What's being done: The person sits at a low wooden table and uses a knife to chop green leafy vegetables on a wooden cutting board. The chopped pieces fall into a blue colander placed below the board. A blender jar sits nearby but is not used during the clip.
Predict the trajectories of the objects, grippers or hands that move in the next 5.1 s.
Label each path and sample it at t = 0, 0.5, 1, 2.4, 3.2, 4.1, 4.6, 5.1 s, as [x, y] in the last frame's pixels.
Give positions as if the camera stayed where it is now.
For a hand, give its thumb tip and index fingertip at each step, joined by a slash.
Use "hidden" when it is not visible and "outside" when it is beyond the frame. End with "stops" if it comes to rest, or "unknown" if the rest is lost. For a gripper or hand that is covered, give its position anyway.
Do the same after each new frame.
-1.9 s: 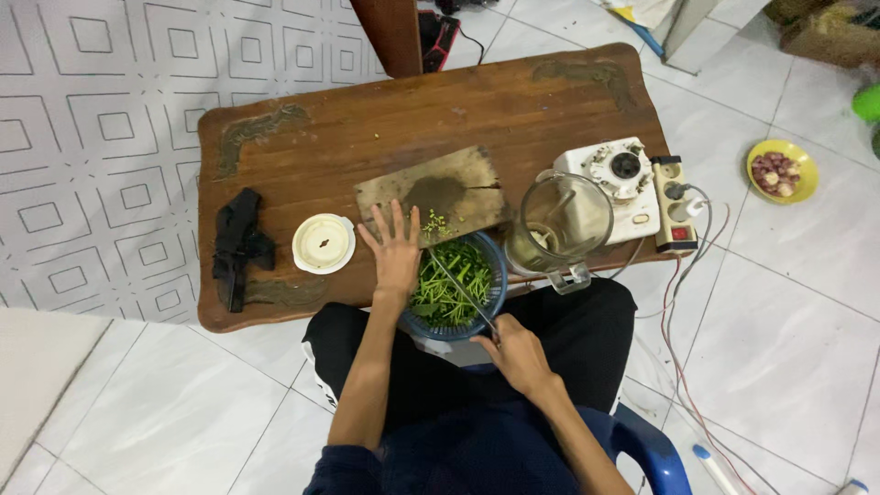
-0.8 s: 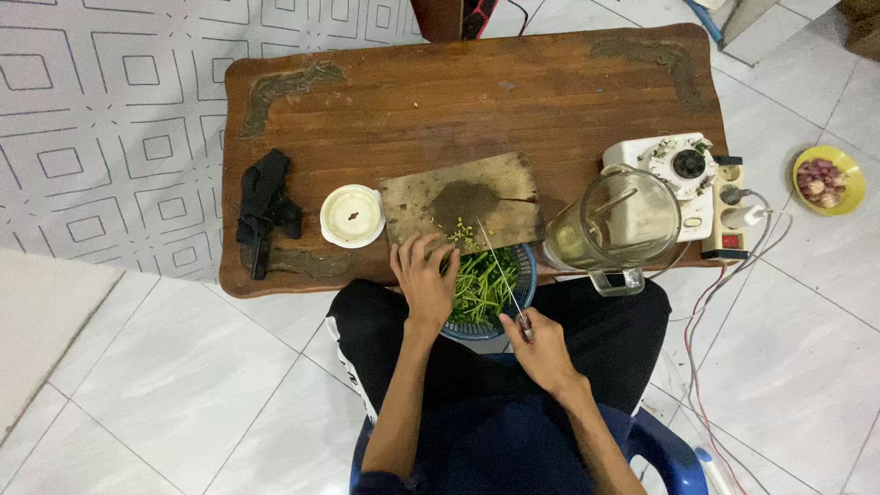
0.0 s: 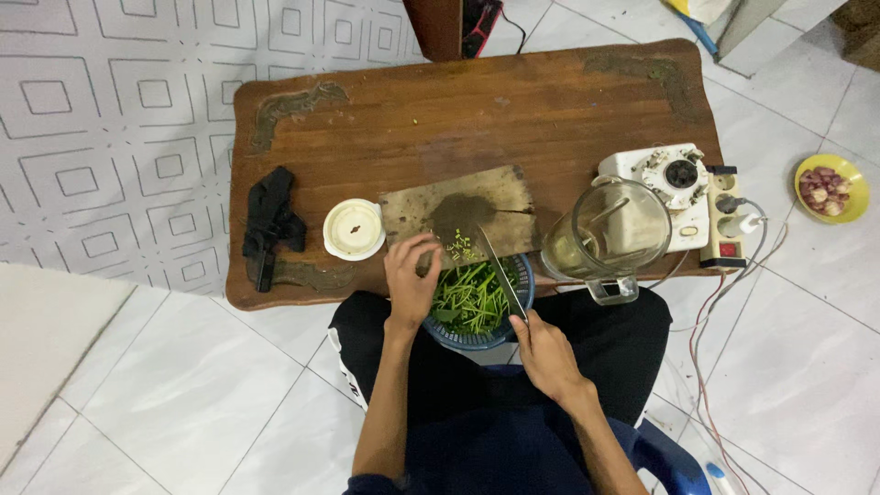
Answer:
kitchen knife: [505, 279] [470, 277] [473, 276] [512, 289] [509, 275] [500, 266] [498, 291] [526, 301]
left hand: [437, 255]/[434, 248] [415, 251]/[411, 237] [410, 255]/[407, 234] [417, 250]/[413, 238] [463, 301]/[454, 281] [440, 319]/[443, 307] [444, 309]/[444, 300] [470, 311]/[454, 282]
right hand: [514, 318]/[521, 324] [492, 316]/[509, 326] [497, 309]/[519, 323] [527, 326]/[542, 336] [532, 305]/[546, 303] [529, 297]/[543, 293] [530, 316]/[545, 319] [540, 338]/[546, 335]

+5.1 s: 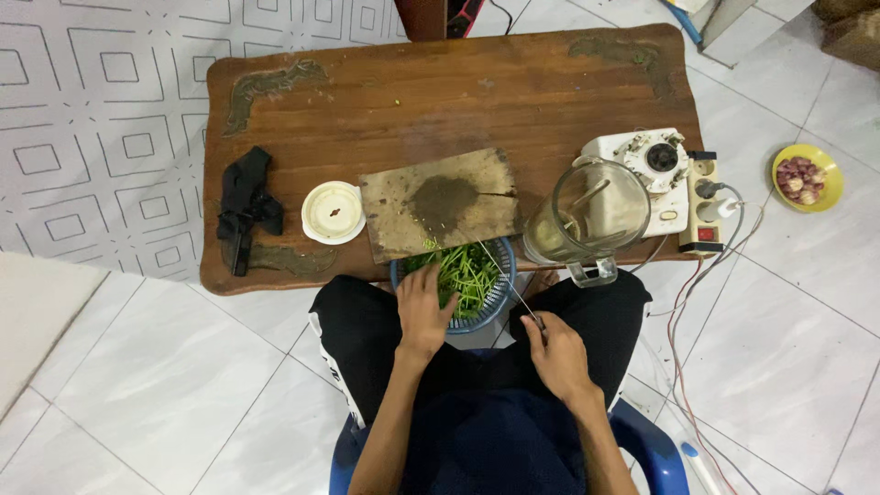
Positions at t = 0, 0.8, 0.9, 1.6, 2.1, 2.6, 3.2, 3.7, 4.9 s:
kitchen knife: [512, 285] [519, 288] [521, 286] [527, 286] [513, 271] [503, 247] [498, 238] [488, 227] [486, 232]
small bunch of green stems: hidden [432, 253] [435, 253] [455, 227] [459, 222] [460, 224] [458, 227] [455, 230] [443, 230]
left hand: [454, 294]/[439, 265] [440, 270]/[438, 255] [443, 270]/[441, 254] [454, 239]/[457, 221] [458, 235]/[461, 223] [450, 244]/[460, 218] [455, 239]/[458, 221] [453, 239]/[455, 225] [445, 234]/[443, 223]
right hand: [524, 321]/[530, 319] [530, 323]/[533, 320] [532, 321]/[535, 316] [533, 323]/[535, 320] [522, 308]/[528, 312] [515, 283]/[530, 295] [513, 281]/[527, 300] [506, 267]/[516, 277] [509, 273]/[522, 285]

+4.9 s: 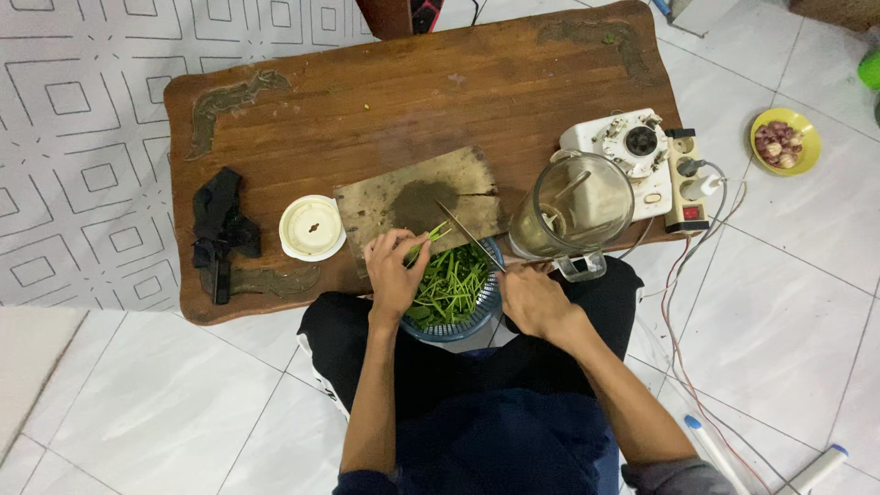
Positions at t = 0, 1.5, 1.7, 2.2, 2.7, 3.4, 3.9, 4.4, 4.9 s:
kitchen knife: [472, 238] [479, 243] [475, 238] [477, 241] [485, 255] [477, 255] [476, 260] [464, 246] [464, 241]
right hand: [499, 279]/[513, 288] [499, 287]/[515, 300] [496, 282]/[508, 294] [505, 295]/[510, 300] [510, 304]/[522, 311] [496, 295]/[513, 304] [491, 302]/[509, 312] [482, 292]/[495, 300] [485, 293]/[492, 296]

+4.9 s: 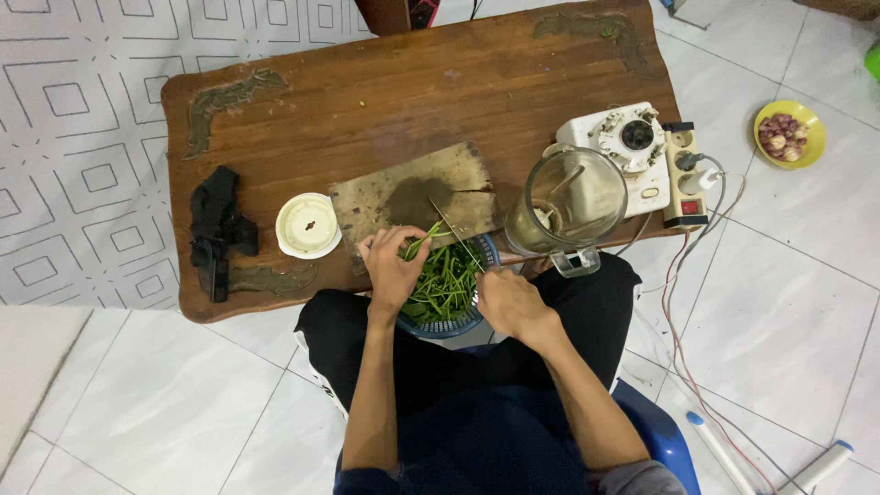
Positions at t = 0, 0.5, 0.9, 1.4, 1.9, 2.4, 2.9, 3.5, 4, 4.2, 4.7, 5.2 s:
kitchen knife: [459, 238] [466, 251] [459, 247] [472, 251] [456, 248] [465, 252] [453, 250] [454, 245] [454, 249] [449, 247] [457, 256] [466, 261]
right hand: [480, 289]/[487, 293] [482, 291]/[500, 305] [476, 289]/[492, 304] [487, 289]/[504, 309] [476, 306]/[488, 309] [480, 287]/[498, 301] [472, 299]/[488, 306] [471, 289]/[486, 300] [470, 290]/[489, 301] [465, 291]/[482, 304] [476, 298]/[494, 312] [479, 303]/[495, 312]

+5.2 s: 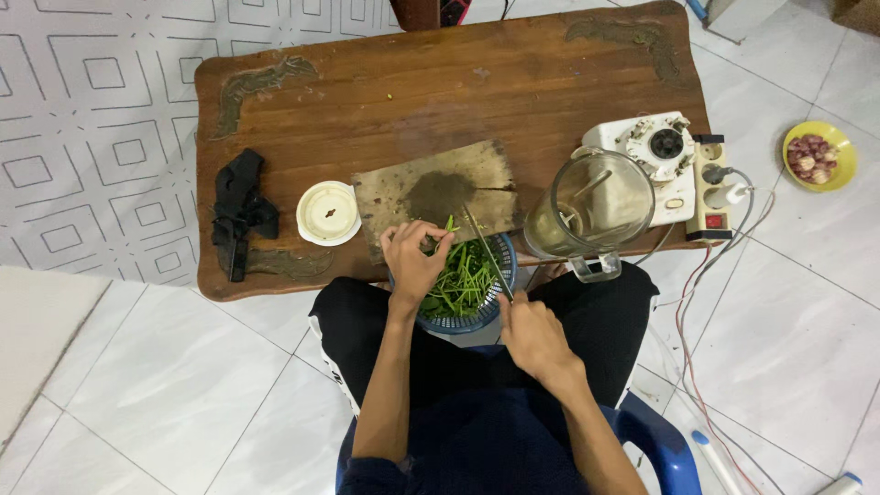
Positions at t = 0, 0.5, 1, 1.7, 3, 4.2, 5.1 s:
kitchen knife: [490, 256] [484, 264] [477, 252] [471, 245] [488, 252] [486, 254] [469, 232]
right hand: [501, 298]/[516, 309] [498, 306]/[514, 324] [489, 304]/[501, 314] [484, 292]/[493, 303] [503, 291]/[517, 305] [509, 296]/[523, 311] [499, 289]/[505, 296]

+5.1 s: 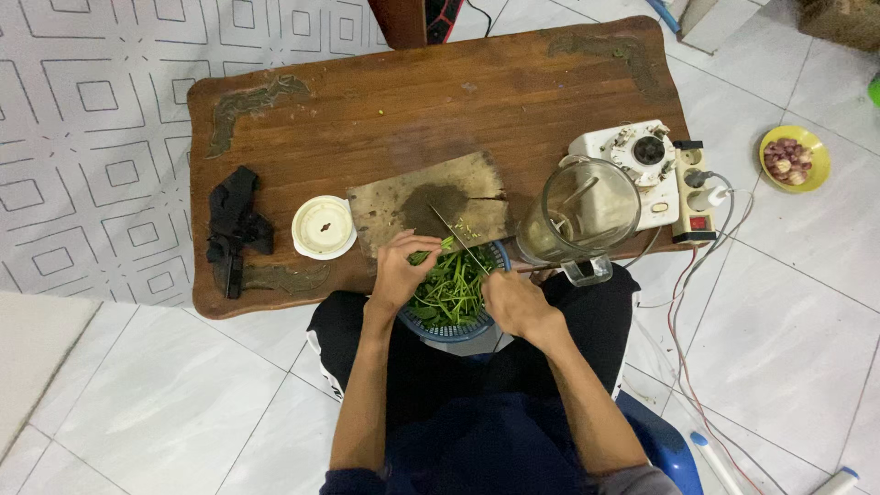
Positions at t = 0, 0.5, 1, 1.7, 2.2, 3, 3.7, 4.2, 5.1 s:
kitchen knife: [461, 242] [477, 267] [476, 267] [483, 274] [468, 264] [473, 269] [471, 260] [470, 264] [479, 273]
right hand: [491, 297]/[497, 304] [497, 303]/[512, 315] [501, 309]/[514, 322] [506, 313]/[518, 324] [493, 302]/[509, 312] [497, 316]/[510, 322] [494, 300]/[507, 312] [492, 304]/[503, 312] [499, 309]/[513, 323]

